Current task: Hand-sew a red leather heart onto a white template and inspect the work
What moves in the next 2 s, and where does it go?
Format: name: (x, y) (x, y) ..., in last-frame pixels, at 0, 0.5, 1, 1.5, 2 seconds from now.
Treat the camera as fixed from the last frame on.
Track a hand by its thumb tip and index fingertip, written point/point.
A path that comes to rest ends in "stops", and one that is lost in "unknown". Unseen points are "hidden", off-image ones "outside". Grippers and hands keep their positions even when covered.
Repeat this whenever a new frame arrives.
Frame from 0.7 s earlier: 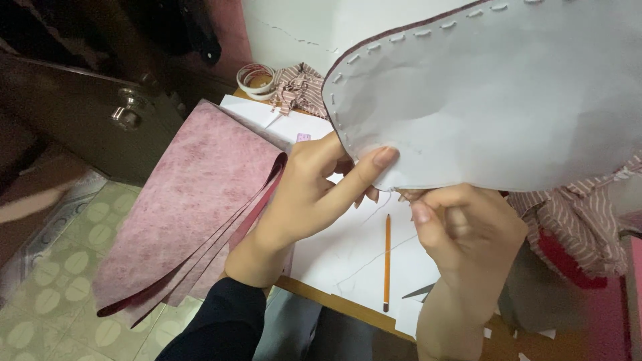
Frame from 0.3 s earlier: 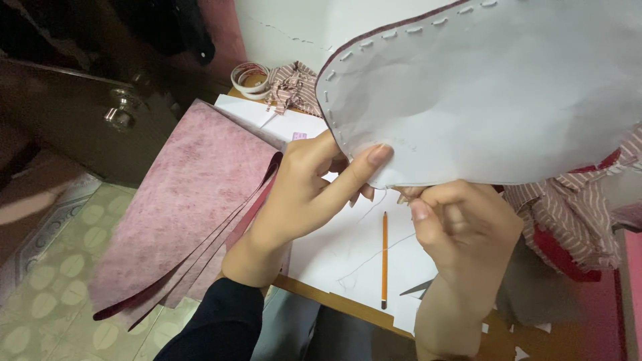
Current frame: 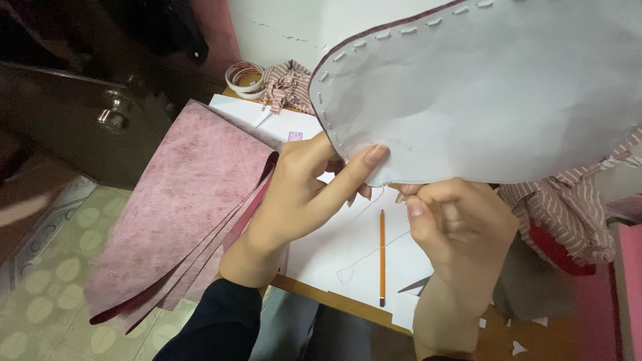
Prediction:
white template with stitched leather: (480, 93) (504, 90) (520, 87) (517, 101) (520, 92)
sewing needle with white thread: (396, 191) (404, 189) (407, 191) (405, 189) (410, 190)
left hand: (378, 157)/(366, 172) (384, 163)/(370, 179) (390, 169)/(385, 169) (386, 166)/(373, 176) (388, 163)/(377, 168)
right hand: (411, 199)/(413, 211) (420, 193)/(421, 206) (428, 190)/(426, 200) stops

